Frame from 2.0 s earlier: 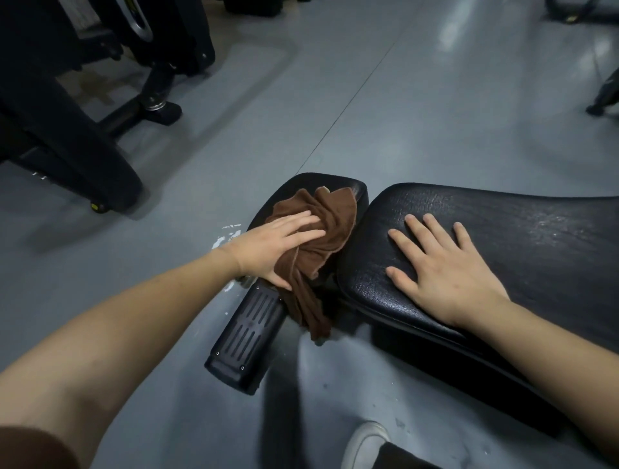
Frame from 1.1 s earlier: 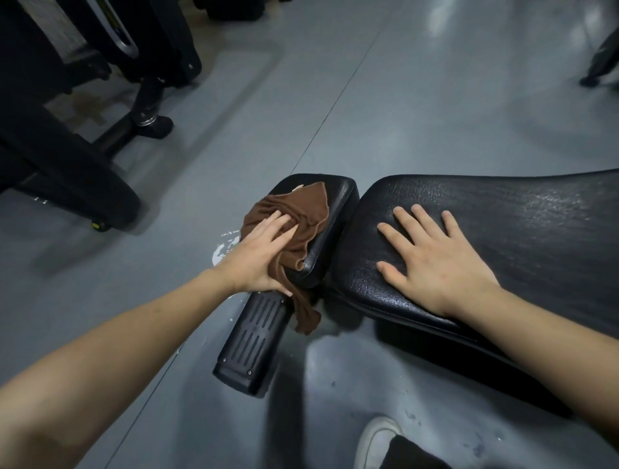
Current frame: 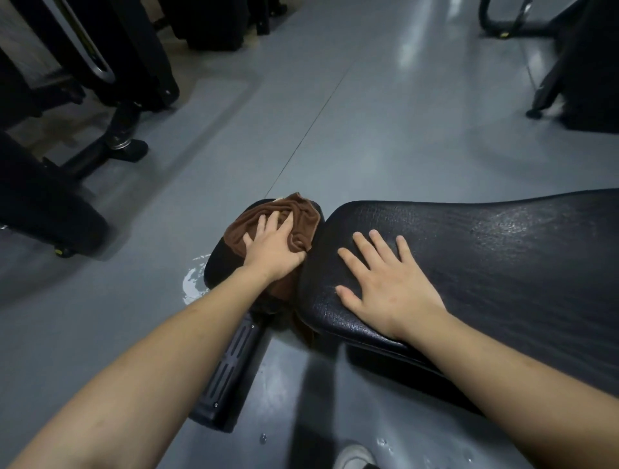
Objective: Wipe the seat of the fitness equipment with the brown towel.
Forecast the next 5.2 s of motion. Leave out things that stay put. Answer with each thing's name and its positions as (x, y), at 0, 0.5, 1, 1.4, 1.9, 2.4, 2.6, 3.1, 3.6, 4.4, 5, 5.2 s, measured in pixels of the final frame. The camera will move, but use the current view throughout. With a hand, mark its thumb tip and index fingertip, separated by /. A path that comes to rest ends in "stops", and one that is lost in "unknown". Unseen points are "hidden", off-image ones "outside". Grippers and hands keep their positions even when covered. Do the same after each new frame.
brown towel: (280, 230) (286, 217) (278, 243) (282, 237) (303, 225) (304, 220) (302, 216) (291, 221) (267, 244) (276, 236) (278, 250) (287, 296)
left hand: (305, 247)/(290, 210) (316, 229)/(298, 199) (291, 290)/(280, 241) (300, 256)/(291, 217) (319, 226)/(327, 217) (325, 213)/(314, 210) (314, 199)/(303, 197) (279, 201)/(257, 198) (253, 236)/(216, 243) (262, 223)/(248, 212) (287, 276)/(289, 263) (288, 317)/(300, 304)
right hand: (338, 285)/(342, 245) (339, 285)/(341, 246) (340, 285)/(341, 244) (340, 285)/(342, 244) (338, 284)/(342, 245) (339, 286)/(345, 251) (340, 287)/(348, 256) (339, 286)/(345, 253) (339, 288)/(349, 257) (340, 285)/(342, 247) (342, 289)/(341, 252) (317, 337)/(318, 280)

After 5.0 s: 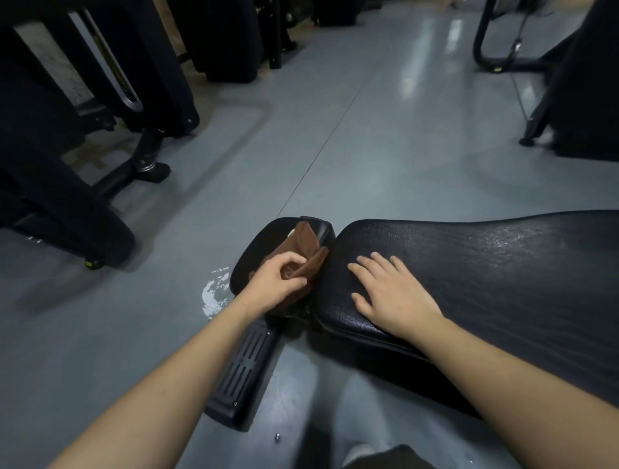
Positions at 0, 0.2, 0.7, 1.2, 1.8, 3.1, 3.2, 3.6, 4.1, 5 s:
brown towel: (298, 259) (309, 295) (407, 357) outside outside (603, 428) (605, 431) (551, 401) (553, 400) (383, 325)
left hand: (305, 282)/(307, 271) (310, 312)/(320, 301) (381, 331)/(392, 278) (472, 390)/(456, 389) outside (436, 326)/(448, 330) (438, 326)/(445, 333) (478, 400)/(433, 331) (469, 391)/(520, 345) (342, 341)/(359, 285)
right hand: (353, 292)/(352, 262) (334, 330)/(334, 283) (399, 359)/(414, 330) outside outside outside outside outside outside (445, 353)/(418, 306)

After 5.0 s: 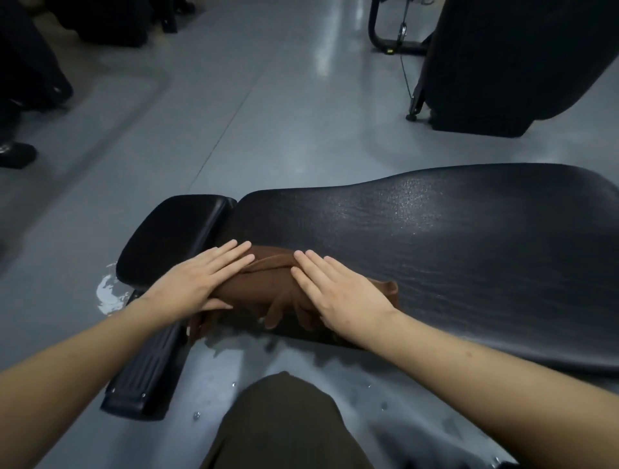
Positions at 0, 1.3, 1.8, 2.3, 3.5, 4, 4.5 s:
brown towel: (271, 284) (575, 353) outside (603, 336) (596, 329) (560, 314) (559, 289)
left hand: (237, 306)/(248, 252) (497, 371)/(535, 303) (566, 388)/outside outside (597, 389)/(607, 307) (546, 295)/(500, 236) (487, 306)/(453, 285)
right hand: (320, 297)/(298, 262) outside outside outside (611, 308)/outside (581, 219)/outside (557, 166)/(567, 170)

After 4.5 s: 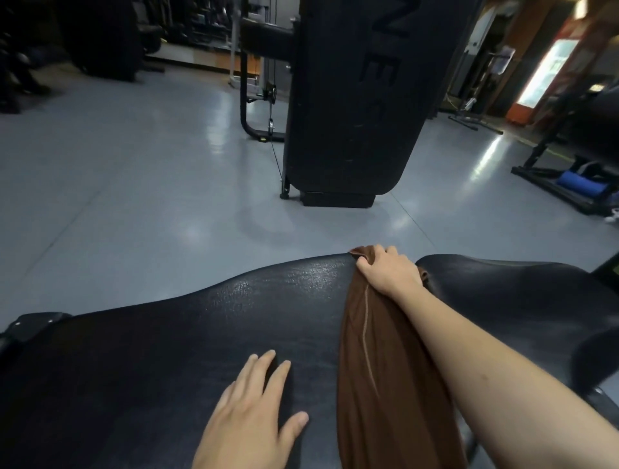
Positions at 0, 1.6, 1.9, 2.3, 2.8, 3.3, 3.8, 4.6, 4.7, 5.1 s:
brown towel: (389, 367) (176, 361) (182, 335) (184, 357) (187, 388) (246, 375) (292, 343) (360, 329) (374, 329) (539, 364)
left hand: (306, 431)/(287, 401) (126, 397)/(98, 377) (66, 385)/(49, 333) unknown
right hand: (362, 256)/(374, 255) (99, 315)/(124, 306) (38, 341)/(62, 326) unknown

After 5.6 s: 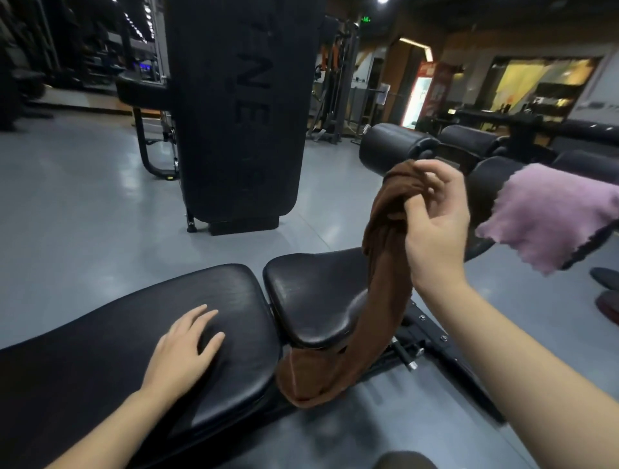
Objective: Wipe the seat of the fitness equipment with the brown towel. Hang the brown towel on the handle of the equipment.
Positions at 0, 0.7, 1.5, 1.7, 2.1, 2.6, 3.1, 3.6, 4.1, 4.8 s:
brown towel: (379, 300) (344, 339) (365, 327) (372, 329) (373, 311) (348, 331) (384, 310) (452, 245) (471, 182) (452, 197)
left hand: (219, 336)/(215, 314) (216, 332)/(218, 313) (216, 334)/(218, 317) (217, 334)/(218, 317) (247, 341)/(252, 331) (359, 263)/(338, 243) (418, 237)/(424, 200) (451, 167)/(439, 151) (478, 190)/(466, 190) (468, 173)/(476, 155)
right hand: (409, 193)/(416, 166) (252, 269)/(258, 270) (368, 253)/(359, 245) (370, 267)/(364, 259) (369, 281)/(365, 271) (380, 252)/(382, 257) (404, 231)/(406, 220) (518, 107)/(490, 117) (583, 5)/(558, 8) (529, 160)/(546, 129)

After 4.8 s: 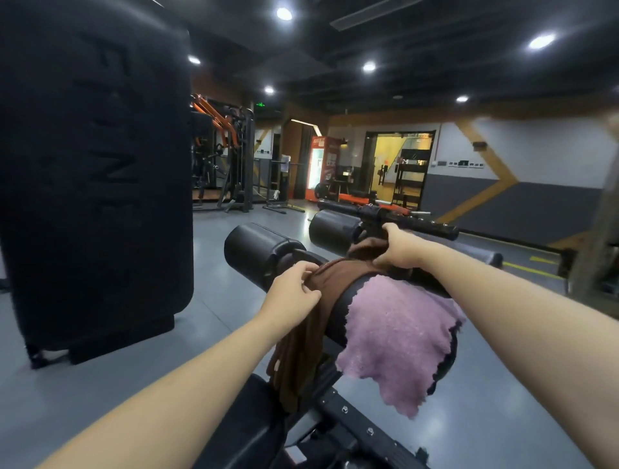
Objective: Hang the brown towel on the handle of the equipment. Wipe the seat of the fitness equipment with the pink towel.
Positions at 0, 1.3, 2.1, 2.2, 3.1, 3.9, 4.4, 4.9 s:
brown towel: (314, 309) (325, 301) stops
pink towel: (399, 338) (312, 424) outside outside outside outside (175, 443) (196, 437)
left hand: (316, 291)/(321, 269) (286, 441)/(272, 449) outside outside outside outside stops
right hand: (374, 262)/(383, 227) (319, 408)/(317, 383) outside outside outside outside outside/(97, 453) outside/(138, 432)

